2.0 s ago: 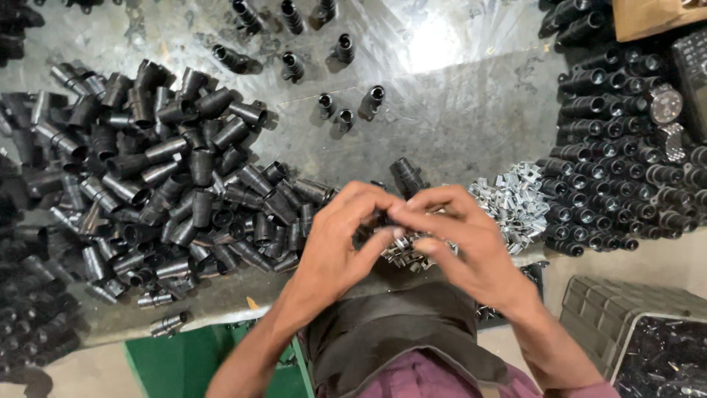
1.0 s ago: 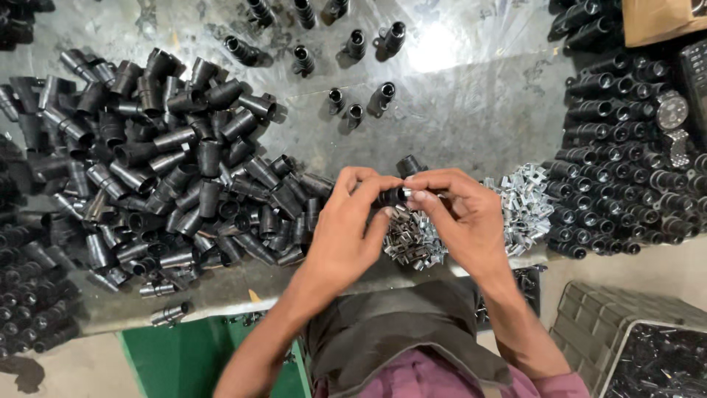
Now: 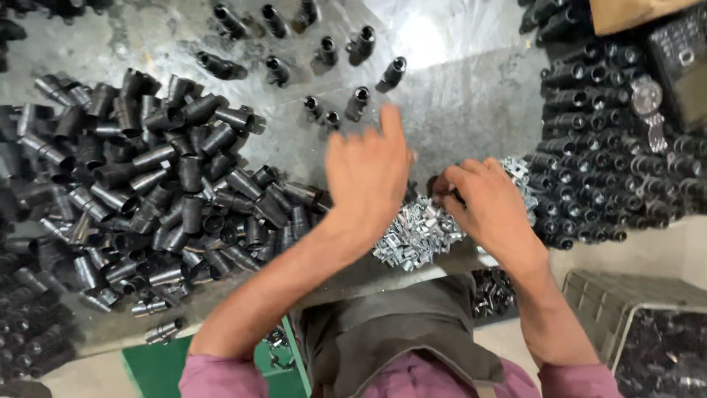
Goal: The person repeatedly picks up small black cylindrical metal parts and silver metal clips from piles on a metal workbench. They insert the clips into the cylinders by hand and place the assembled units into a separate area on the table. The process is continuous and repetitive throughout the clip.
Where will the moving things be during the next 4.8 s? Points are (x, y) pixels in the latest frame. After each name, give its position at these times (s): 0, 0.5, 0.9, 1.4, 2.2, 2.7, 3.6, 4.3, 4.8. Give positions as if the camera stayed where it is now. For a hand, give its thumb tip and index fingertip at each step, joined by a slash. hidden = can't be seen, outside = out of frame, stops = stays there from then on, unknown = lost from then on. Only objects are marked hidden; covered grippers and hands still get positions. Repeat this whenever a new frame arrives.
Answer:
black cylindrical socket: (385, 179) (384, 181) (379, 195) (376, 154) stops
black cylindrical socket: hidden hidden hidden hidden hidden hidden (344, 214) (281, 122) (281, 122)
small silver clip: hidden hidden hidden hidden hidden (404, 183) (358, 203) hidden hidden
left hand: (409, 153)/(387, 121) (382, 192)/(393, 167) (390, 205)/(391, 178) (363, 199)/(363, 178) (365, 198)/(359, 177) (251, 125)/(245, 100) (350, 222)/(343, 195) (261, 133)/(239, 105) (331, 200)/(330, 174)
right hand: (442, 199)/(443, 188) (420, 185)/(415, 169) (410, 202)/(399, 181) (397, 192)/(400, 181) (420, 191)/(421, 177) (405, 195)/(402, 175) (374, 210)/(361, 197) (461, 174)/(465, 162) (398, 193)/(391, 180)

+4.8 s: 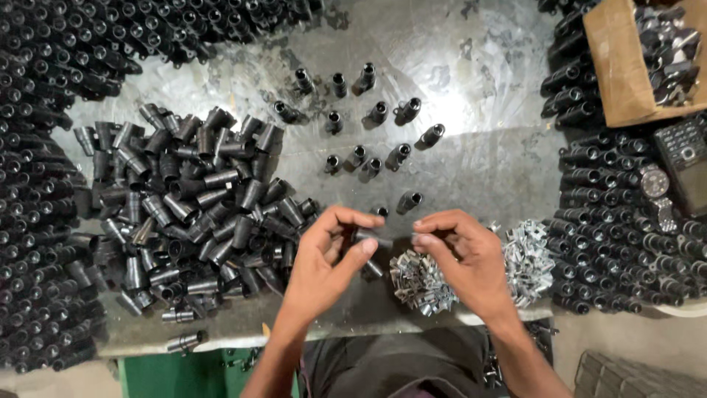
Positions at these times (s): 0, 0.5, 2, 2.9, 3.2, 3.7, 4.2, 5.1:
black cylindrical socket: (362, 234) (376, 245) (309, 153) stops
black cylindrical socket: hidden hidden (362, 248) (257, 64) stops
black cylindrical socket: hidden hidden hidden (274, 183) (380, 234) (391, 246) (405, 78) (405, 78)
black cylindrical socket: hidden hidden hidden (283, 127) (283, 127) (283, 127) (317, 165) (375, 232)
small silver clip: hidden hidden hidden (456, 222) (395, 234) hidden hidden hidden
left hand: (368, 238)/(369, 214) (376, 254)/(376, 228) (374, 260)/(371, 234) (300, 184)/(283, 164) (380, 245)/(385, 219) (405, 248)/(402, 223) (348, 82)/(327, 54) (371, 241)/(384, 214)
right hand: (426, 240)/(421, 228) (401, 251)/(391, 235) (386, 253)/(379, 237) (453, 222)/(443, 210) (410, 238)/(402, 226) (421, 269)/(421, 235) (483, 234)/(483, 223) (401, 236)/(390, 221)

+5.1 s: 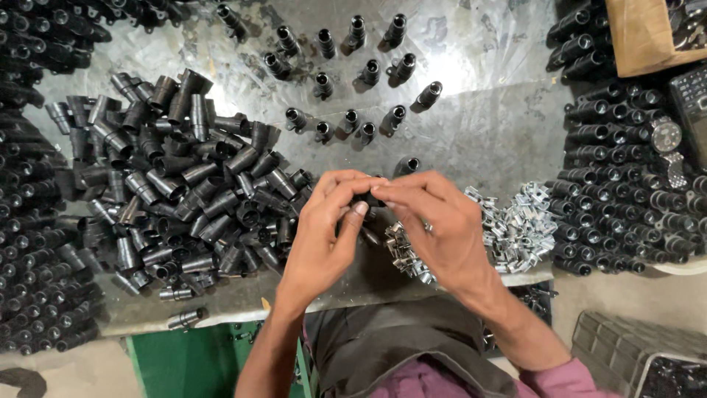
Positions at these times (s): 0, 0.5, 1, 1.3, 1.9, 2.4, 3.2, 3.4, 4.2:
black cylindrical socket: (368, 200) (373, 240) (320, 2) stops
black cylindrical socket: hidden hidden hidden hidden (378, 209) (365, 192) outside outside hidden
black cylindrical socket: hidden hidden hidden hidden (236, 124) (236, 124) (312, 182) (335, 200) (383, 242)
small silver clip: hidden hidden hidden (469, 187) (390, 195) hidden hidden hidden hidden
left hand: (365, 211)/(377, 182) (388, 244)/(387, 218) (315, 21)/outside (268, 142)/(256, 128) (373, 225)/(379, 193) (378, 187)/(370, 164) (240, 118)/(242, 97) (328, 200)/(345, 187) (388, 230)/(390, 185)
right hand: (396, 204)/(383, 189) (407, 266)/(390, 233) (464, 195)/(460, 182) (474, 189)/(470, 175) (402, 205)/(395, 193) (422, 215)/(424, 187) (462, 196)/(456, 184) (405, 217)/(397, 204) (412, 252)/(406, 229)

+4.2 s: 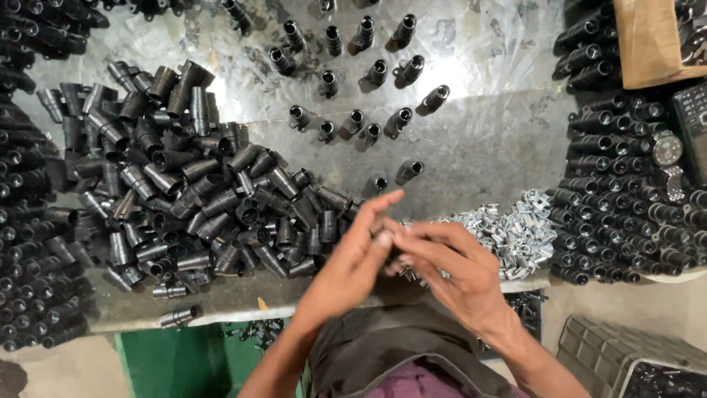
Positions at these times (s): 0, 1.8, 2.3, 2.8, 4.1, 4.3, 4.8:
black cylindrical socket: hidden hidden hidden hidden (391, 219) (391, 221) (383, 174)
left hand: (389, 232)/(393, 186) outside (219, 79)/(182, 55) (343, 143)/(335, 122) (405, 231)/(403, 204) (405, 232)/(406, 203) (391, 177)/(385, 156)

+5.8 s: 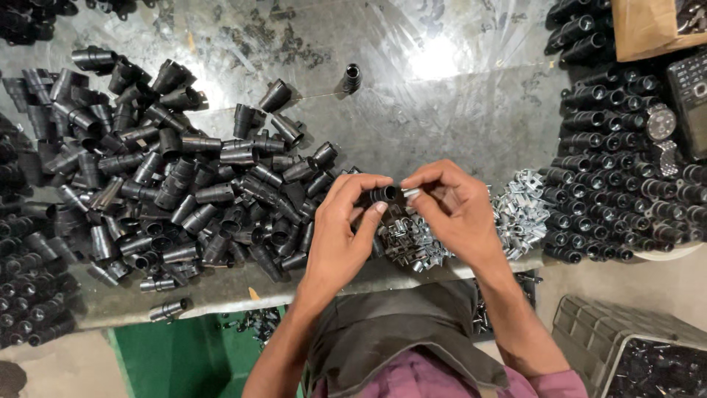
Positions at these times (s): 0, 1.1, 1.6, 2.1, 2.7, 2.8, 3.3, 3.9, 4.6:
black cylindrical socket: (350, 78) (350, 78) (350, 78) (350, 78) (390, 76) stops
black cylindrical socket: (379, 196) (324, 63) stops
black cylindrical socket: (275, 96) (276, 92) (388, 197) (393, 193) (359, 157) (353, 151) (323, 119) (323, 119) hidden
black cylindrical socket: hidden hidden hidden hidden hidden hidden (366, 177) (366, 197) (352, 29)
small silver clip: hidden hidden (428, 175) (406, 190) (383, 162) (380, 158) (362, 136) (362, 136) (376, 154)
small silver clip: hidden hidden hidden hidden (416, 179) (419, 181) (390, 183) hidden hidden
left hand: (379, 207)/(385, 183) (287, 103)/(268, 64) (382, 203)/(389, 179) (395, 201)/(393, 176) (396, 90)/(393, 55) (371, 120)/(360, 80) (354, 185)/(355, 154) (374, 206)/(373, 177) (347, 93)/(320, 42)
right hand: (415, 196)/(407, 183) (414, 187)/(416, 178) (427, 182)/(427, 163) (418, 195)/(414, 182) (416, 183)/(414, 164) (418, 181)/(414, 166) (397, 188)/(392, 176) (392, 198)/(386, 182) (373, 163)/(366, 146)

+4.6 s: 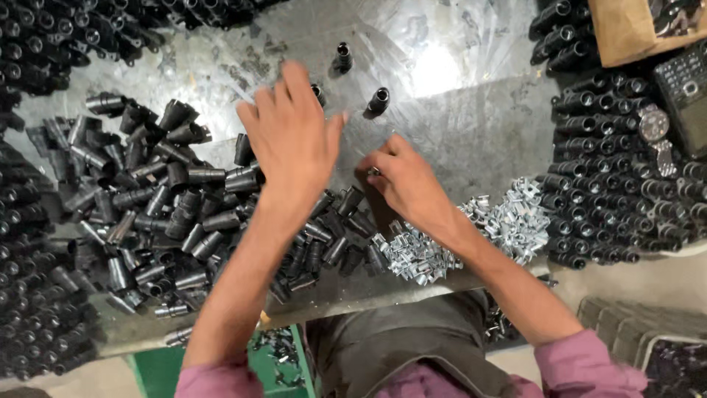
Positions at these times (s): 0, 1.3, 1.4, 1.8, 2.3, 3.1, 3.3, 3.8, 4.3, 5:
black cylindrical socket: hidden (340, 187) (302, 121) (283, 81) stops
black cylindrical socket: (289, 152) (289, 152) (297, 158) (331, 177) (371, 200) (300, 25) stops
black cylindrical socket: (243, 149) (243, 149) (243, 149) (243, 149) (243, 149) (303, 174) (318, 180) (354, 195) (374, 202) (366, 55)
black cylindrical socket: hidden hidden hidden hidden hidden hidden hidden (275, 163) (275, 163) (318, 180)
left hand: (341, 115)/(312, 71) (350, 185)/(339, 168) (321, 130)/(307, 113) (306, 150)/(283, 129) (366, 208)/(379, 183) (306, 24)/outside (255, 131)/(226, 109) (353, 202)/(348, 180) (379, 206)/(374, 182) (278, 149)/(280, 129)
right hand: (372, 179)/(364, 164) (400, 213)/(398, 189) (413, 216)/(419, 196) (411, 205)/(417, 198) (401, 203)/(396, 187) (399, 200)/(393, 186) (429, 189)/(418, 180) (392, 196)/(387, 186) (403, 211)/(394, 190) (415, 199)/(414, 185)

